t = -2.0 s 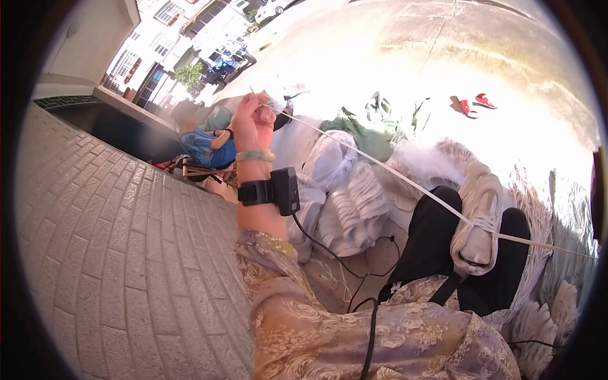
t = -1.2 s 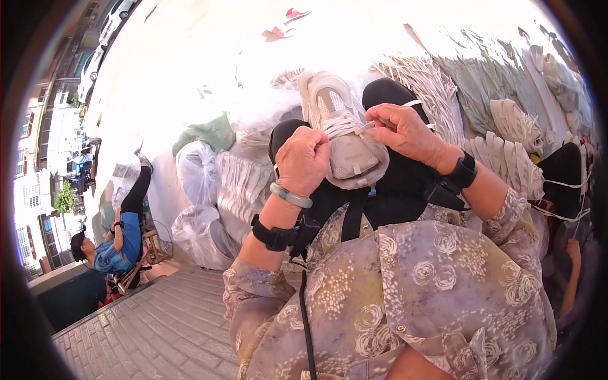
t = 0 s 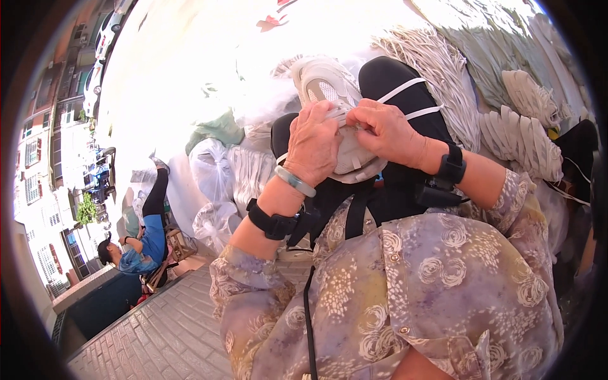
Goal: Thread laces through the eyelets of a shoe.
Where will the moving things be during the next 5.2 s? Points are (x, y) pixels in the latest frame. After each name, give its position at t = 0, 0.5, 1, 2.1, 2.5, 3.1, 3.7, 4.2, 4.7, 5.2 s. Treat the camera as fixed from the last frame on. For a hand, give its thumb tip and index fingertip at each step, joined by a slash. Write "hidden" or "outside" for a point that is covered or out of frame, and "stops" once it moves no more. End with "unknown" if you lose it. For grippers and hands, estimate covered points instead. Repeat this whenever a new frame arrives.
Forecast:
white flat shoelace: (341, 114) (340, 112) (345, 112) (329, 125) (330, 127) (349, 115) (343, 120) (342, 123) (351, 116) (335, 120)
left hand: (333, 137)/(335, 129) (336, 133)/(335, 129) (339, 131)/(335, 128) (289, 159)/(282, 172) (258, 179)/(253, 180) (326, 141)/(322, 131) (339, 161)/(320, 155) (356, 152)/(335, 135) (358, 144)/(338, 130) (348, 155)/(328, 146)
right hand: (362, 133)/(355, 126) (355, 128)/(355, 127) (374, 108)/(376, 107) (361, 128)/(358, 126) (366, 129)/(367, 130) (508, 109)/(507, 106) outside (379, 109)/(379, 109) (392, 121)/(392, 120) (367, 140)/(364, 134)

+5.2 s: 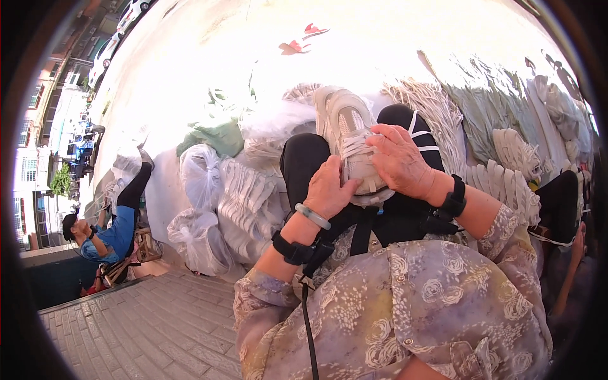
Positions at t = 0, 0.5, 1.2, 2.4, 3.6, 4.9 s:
left hand: (357, 182)/(341, 171) (356, 184)/(340, 172) (355, 171)/(355, 166) (346, 171)/(352, 162) (352, 170)/(354, 161) (282, 193)/(276, 188)
right hand: (381, 170)/(379, 164) (381, 164)/(381, 161) (377, 166)/(374, 157) (375, 162)/(371, 153) (374, 158)/(364, 148) (414, 103)/(410, 102)

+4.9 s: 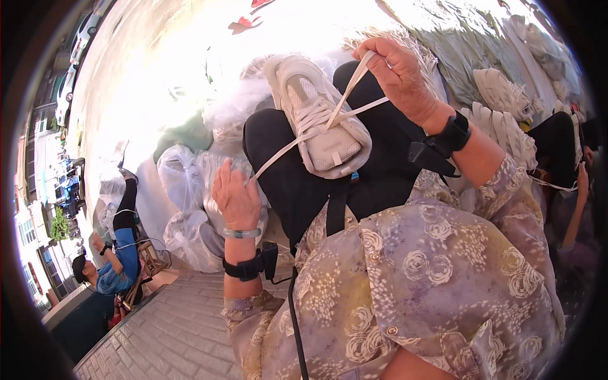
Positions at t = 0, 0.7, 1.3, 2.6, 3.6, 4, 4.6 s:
white flat shoelace: (319, 121) (325, 112) (327, 101) (320, 118) (313, 119) (324, 113) (321, 110)
left hand: (250, 180)/(243, 177) outside/(321, 358) (328, 117)/(317, 95) (299, 145)/(293, 139) (185, 208)/(187, 210) (266, 165)/(254, 150) (298, 142)/(301, 132)
right hand: (369, 53)/(364, 53) (356, 59)/(349, 67) (330, 87)/(335, 85) (389, 103)/(393, 102) (333, 122)/(324, 108) (358, 137)/(368, 123) (353, 122)/(359, 112)

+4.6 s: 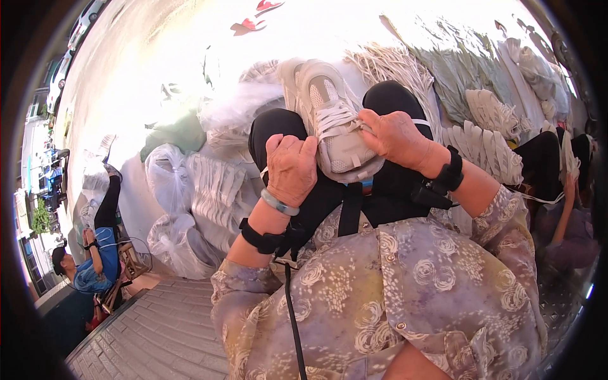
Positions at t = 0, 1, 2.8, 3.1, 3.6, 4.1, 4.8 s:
white flat shoelace: (336, 121) (330, 127) (332, 129) (334, 127) (331, 120) (333, 126) (324, 122)
left hand: (311, 149)/(315, 139) (268, 172)/(271, 171) (152, 214)/(162, 223) (319, 166)/(326, 175) (339, 145)/(341, 137) (282, 133)/(292, 135) (295, 138)/(293, 144)
right hand: (365, 134)/(370, 125) (398, 114)/(399, 110) (476, 75)/(480, 88) (375, 132)/(372, 138) (360, 122)/(360, 121) (354, 127)/(363, 125) (345, 144)/(335, 138)

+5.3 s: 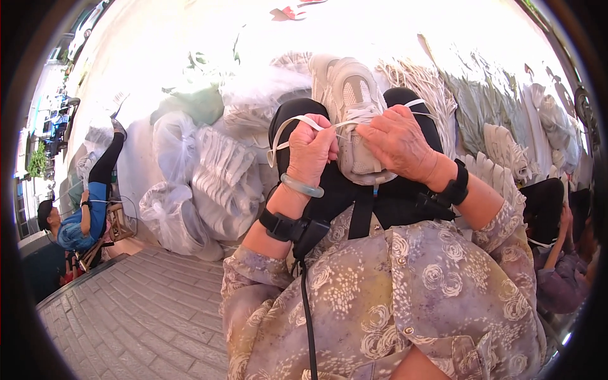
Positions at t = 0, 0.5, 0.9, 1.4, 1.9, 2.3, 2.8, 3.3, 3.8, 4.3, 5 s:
white flat shoelace: (357, 117) (357, 117) (357, 117) (354, 121) (360, 121) (361, 123) (360, 124) (365, 125) (357, 125) (360, 126) (376, 122)
left hand: (334, 125)/(331, 127) (342, 128)/(342, 127) (341, 142)/(329, 145) (350, 157)/(343, 140) (347, 153)/(343, 134) (343, 151)/(335, 134) (325, 129)/(322, 121) (338, 122)/(337, 134) (328, 128)/(331, 120) (323, 128)/(324, 126) (370, 136)/(369, 132)
right hand: (374, 143)/(363, 133) (375, 143)/(365, 131) (373, 143)/(365, 131) (361, 146)/(364, 145) (388, 147)/(388, 149) (487, 176)/(488, 178) (422, 157)/(420, 144) (422, 150)/(423, 148) (449, 172)/(453, 170) (452, 143)/(453, 137) (384, 156)/(386, 134)

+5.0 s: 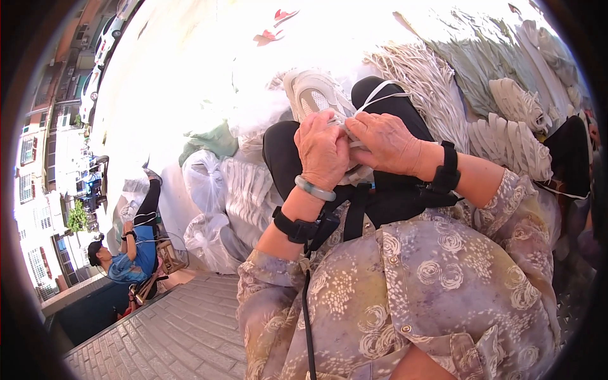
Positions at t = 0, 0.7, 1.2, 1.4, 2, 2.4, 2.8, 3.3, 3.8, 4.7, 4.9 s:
white flat shoelace: (343, 122) (348, 123) (347, 118) (334, 128) stops
left hand: (343, 137)/(341, 133) (348, 138)/(342, 133) (348, 133)/(345, 130) (322, 150)/(320, 148) (282, 194)/(275, 187) (316, 167)/(312, 165) (266, 223)/(270, 228) (253, 217)/(255, 221) (236, 216)/(235, 211) (302, 212)/(304, 229) (302, 153)/(313, 161)
right hand: (359, 151)/(354, 130) (367, 133)/(360, 120) (365, 134)/(354, 121) (365, 141)/(356, 123) (366, 146)/(362, 123) (367, 145)/(367, 119) (369, 144)/(366, 115) (392, 129)/(396, 124) (461, 124)/(454, 110) (437, 152)/(442, 167) (373, 122)/(370, 132)

